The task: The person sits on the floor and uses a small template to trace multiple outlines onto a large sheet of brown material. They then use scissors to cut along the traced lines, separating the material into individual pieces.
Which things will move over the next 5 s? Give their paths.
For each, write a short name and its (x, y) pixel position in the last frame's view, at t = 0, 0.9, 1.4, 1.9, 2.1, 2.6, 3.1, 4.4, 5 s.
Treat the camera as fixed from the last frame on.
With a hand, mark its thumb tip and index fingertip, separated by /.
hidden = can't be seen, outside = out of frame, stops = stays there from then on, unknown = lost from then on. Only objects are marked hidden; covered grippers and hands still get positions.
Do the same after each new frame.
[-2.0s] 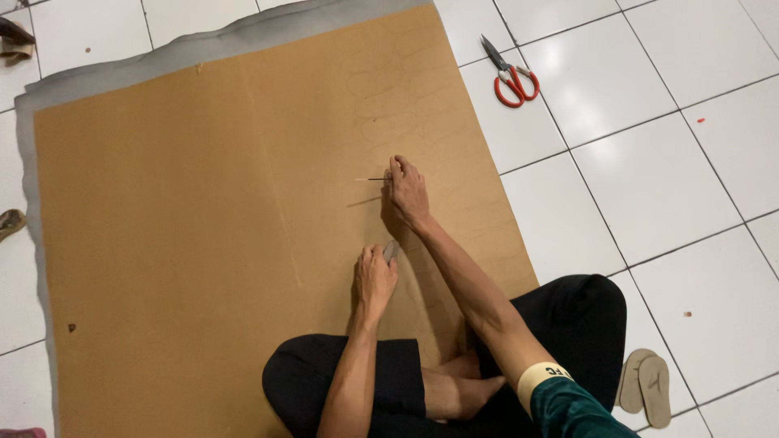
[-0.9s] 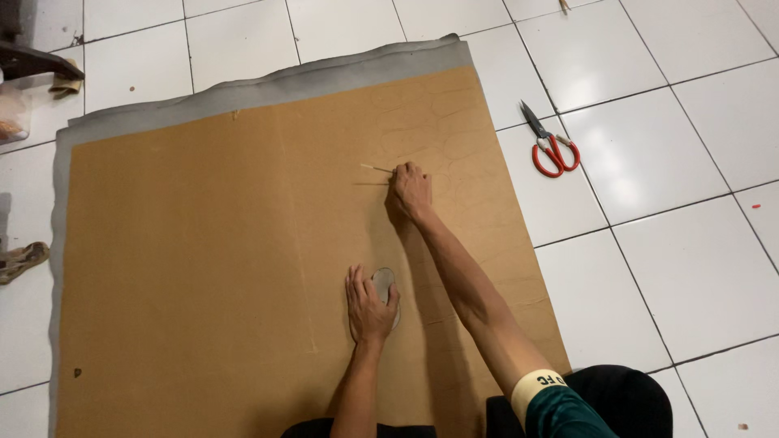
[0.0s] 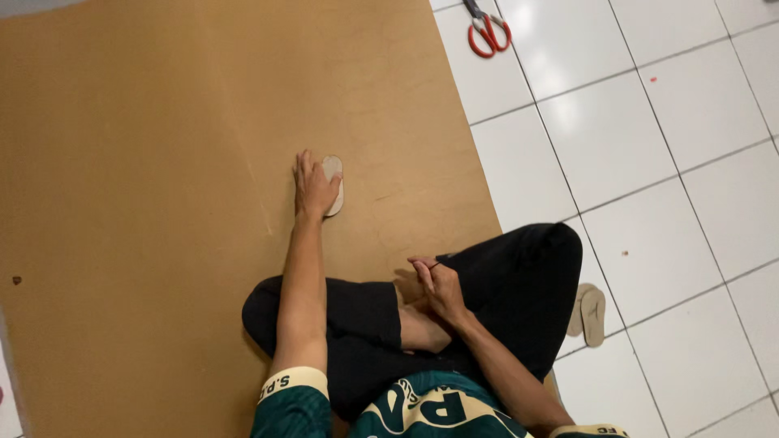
grey-beige sole template marked 5: (333, 185) (360, 224) (365, 264) (402, 217) (379, 215) (347, 217) (358, 220) (361, 217) (370, 204)
thin pen refill: (428, 270) (405, 270) (400, 296) (424, 243) (408, 241) (369, 235) (381, 231) hidden hidden
left hand: (340, 174)/(318, 163) (364, 226)/(352, 220) (342, 235)/(352, 230) (365, 103)/(363, 104) (387, 69)/(385, 61) (361, 166)/(365, 156) (364, 177)/(374, 167) (340, 88)/(343, 64) (335, 66)/(340, 61)
right hand: (419, 264)/(414, 260) (391, 262)/(396, 242) (377, 276)/(377, 264) (406, 222)/(407, 219) (386, 220)/(389, 213) (360, 224)/(362, 215) (371, 225)/(372, 220) (371, 222)/(372, 223) (375, 207)/(378, 207)

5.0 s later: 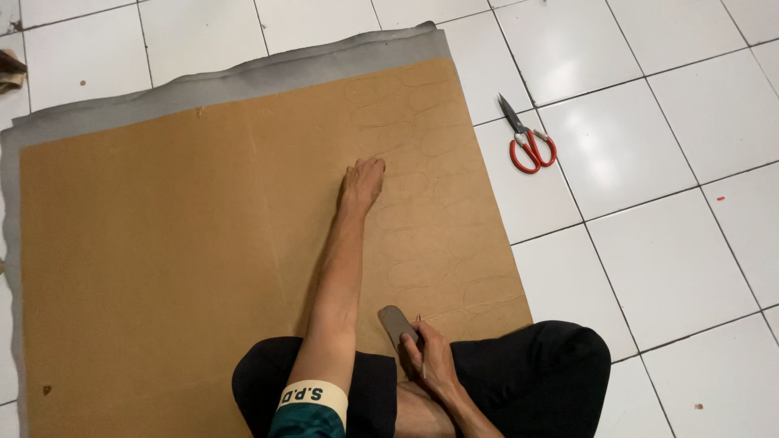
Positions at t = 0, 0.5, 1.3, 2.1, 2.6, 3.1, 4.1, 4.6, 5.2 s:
grey-beige sole template marked 5: (399, 328) (401, 324) (394, 303) (399, 65) (390, 96) (375, 171) (361, 166) (380, 101) (376, 99)
thin pen refill: hidden hidden hidden hidden hidden hidden (385, 183) (414, 105) (388, 143)
left hand: (372, 173)/(377, 166) (360, 147)/(366, 126) (378, 299)/(370, 288) (354, 82)/(350, 81) (382, 101)/(378, 78) (377, 178)/(367, 167) (360, 161)/(362, 156) (359, 172)/(355, 162) (367, 145)/(362, 113)
right hand: (404, 334)/(408, 330) (406, 329)/(409, 327) (423, 299)/(424, 281) (439, 54)/(438, 51) (423, 87)/(419, 86) (489, 191)/(499, 180) (375, 181)/(380, 170) (406, 94)/(409, 82) (383, 113)/(388, 98)

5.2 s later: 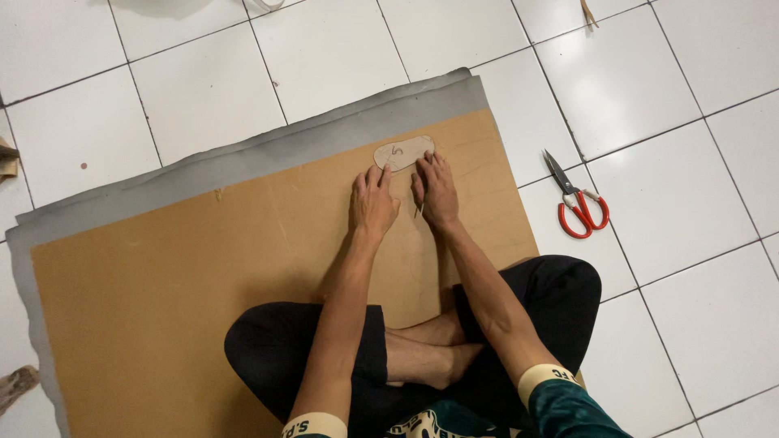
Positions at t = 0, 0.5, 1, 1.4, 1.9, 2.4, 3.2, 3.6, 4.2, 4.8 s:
grey-beige sole template marked 5: (403, 153) (405, 153) (405, 154) (405, 151) (406, 147) (391, 157) (345, 171) stops
thin pen refill: (421, 204) (419, 206) (418, 205) (395, 201) (377, 187) (439, 175) (388, 239) (375, 219) stops
left hand: (394, 200)/(387, 166) (392, 199)/(386, 166) (395, 199)/(387, 164) (385, 186)/(380, 155) (360, 230)/(353, 203) (361, 206)/(354, 192) (349, 202)/(341, 181) stops
right hand: (413, 172)/(418, 155) (414, 173)/(421, 153) (414, 174)/(421, 155) (382, 172)/(394, 148) (384, 157)/(391, 153) (424, 154)/(413, 164) (381, 212)/(378, 196) (366, 203)/(362, 176) stops

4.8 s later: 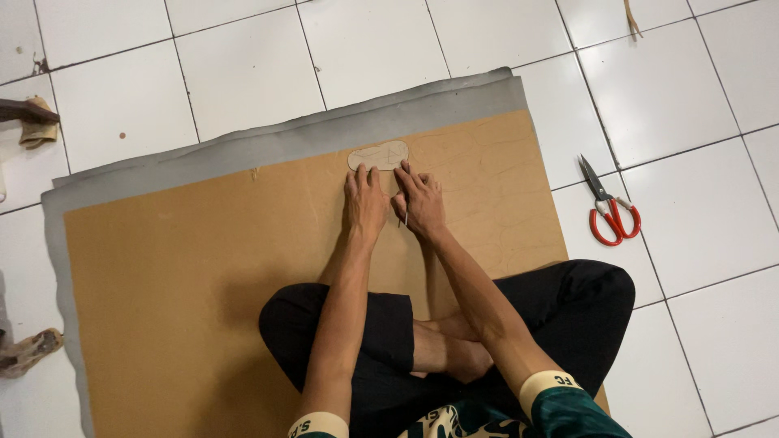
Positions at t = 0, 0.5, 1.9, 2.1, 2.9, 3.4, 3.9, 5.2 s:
thin pen refill: (407, 213) (405, 213) (408, 214) (409, 214) (377, 135) (367, 141) (415, 134) (386, 145)
left hand: (383, 193)/(373, 166) (383, 193)/(374, 166) (386, 190)/(381, 166) (389, 196)/(387, 159) (396, 191)/(378, 159) (401, 192)/(381, 162) (382, 174)/(396, 158) (410, 164)/(401, 156)
right hand: (397, 198)/(400, 168) (397, 197)/(400, 167) (397, 197)/(401, 167) (404, 190)/(405, 164) (362, 142)/(362, 142) (357, 145)/(361, 142) (403, 136)/(405, 135) (370, 162)/(378, 156)

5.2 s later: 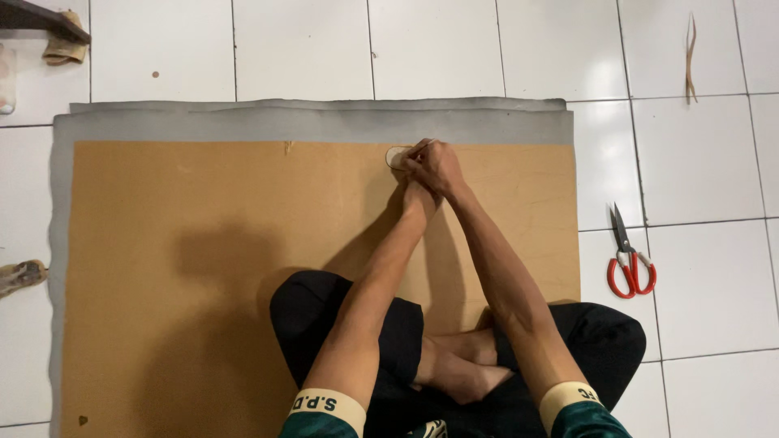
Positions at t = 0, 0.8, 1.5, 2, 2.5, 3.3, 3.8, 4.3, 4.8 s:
grey-beige sole template marked 5: (405, 158) (419, 158) (402, 186) (394, 213) (394, 219) (469, 262) (495, 285) (447, 273) (547, 228)
thin pen refill: (425, 147) (399, 147) (489, 186) (455, 189) (461, 154) (484, 290) (534, 285) (580, 280) (623, 276)
red-handled scissors: (627, 254) (627, 254) (627, 254) (627, 254) (627, 254) (627, 254) (627, 254) (627, 254) (598, 263)
left hand: (443, 172)/(434, 161) (442, 174)/(432, 161) (414, 198)/(416, 180) (401, 229)/(406, 214) (413, 229)/(414, 216) (477, 257)/(475, 256) (504, 301)/(507, 289) (467, 264)/(467, 270) (561, 229)/(563, 220)
right hand: (405, 161)/(414, 156) (387, 141)/(395, 148) (493, 188)/(491, 178) (442, 183)/(444, 181) (442, 146)/(443, 149) (477, 280)/(484, 266) (498, 300)/(497, 287) (630, 271)/(626, 263) (598, 283)/(619, 274)

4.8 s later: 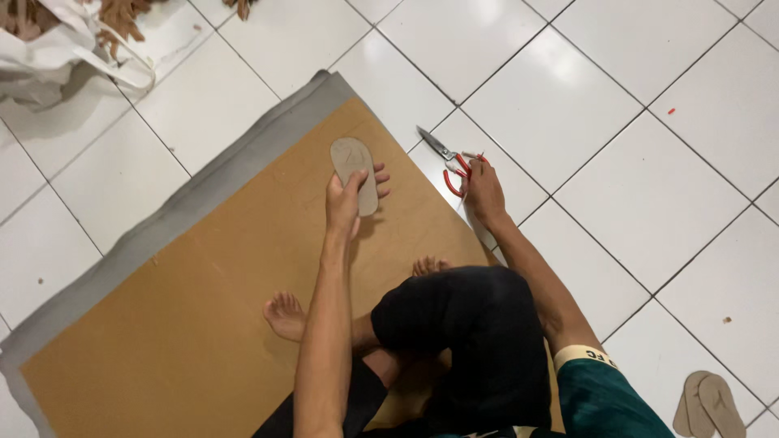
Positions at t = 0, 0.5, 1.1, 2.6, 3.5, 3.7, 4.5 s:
grey-beige sole template marked 5: (355, 175) (447, 301) outside outside outside outside hidden
thin pen refill: (472, 156) (538, 284) outside outside outside hidden hidden
red-handled scissors: (453, 161) (538, 243) (547, 246) (547, 246) (547, 246) (547, 246) (534, 231)
stack of beige sole templates: (707, 406) (707, 406) (707, 406) (666, 431) outside outside hidden
left hand: (360, 169)/(367, 159) (429, 297)/(457, 278) outside (686, 437)/(678, 400) outside outside outside
right hand: (463, 175)/(468, 157) (524, 275)/(544, 256) outside outside outside outside (518, 253)/(538, 219)

